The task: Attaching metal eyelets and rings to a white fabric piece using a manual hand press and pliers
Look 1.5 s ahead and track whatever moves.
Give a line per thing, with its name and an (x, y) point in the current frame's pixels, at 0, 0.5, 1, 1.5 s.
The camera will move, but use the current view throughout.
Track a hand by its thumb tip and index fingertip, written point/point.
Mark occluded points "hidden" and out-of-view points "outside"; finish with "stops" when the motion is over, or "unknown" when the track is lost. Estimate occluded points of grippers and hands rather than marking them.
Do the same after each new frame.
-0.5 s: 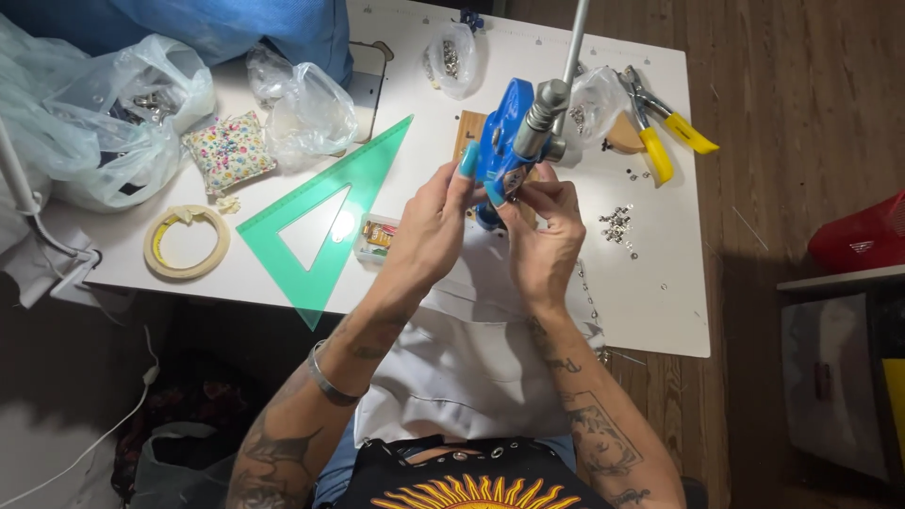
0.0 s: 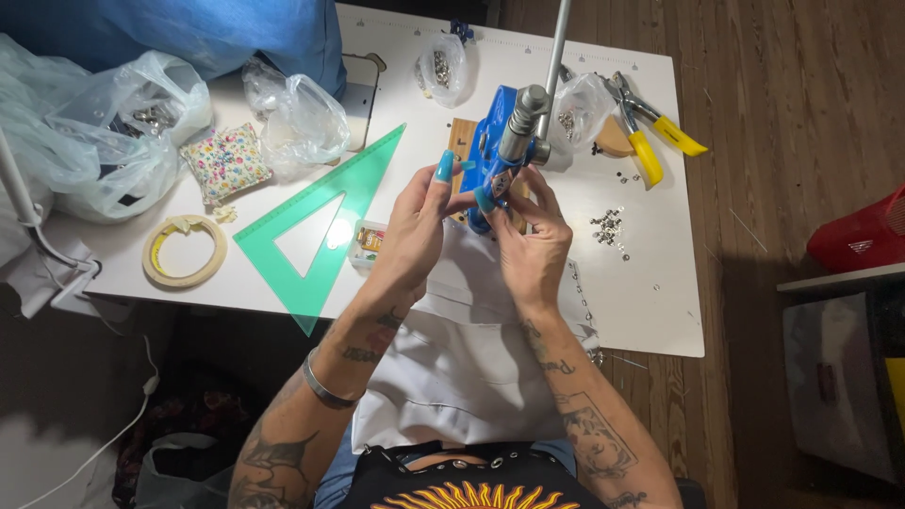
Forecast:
left hand: (442, 172)/(463, 163) (459, 206)/(465, 179) (471, 210)/(466, 172) (453, 213)/(448, 178)
right hand: (485, 202)/(500, 184) (483, 242)/(492, 191) (493, 230)/(492, 188) (497, 232)/(510, 188)

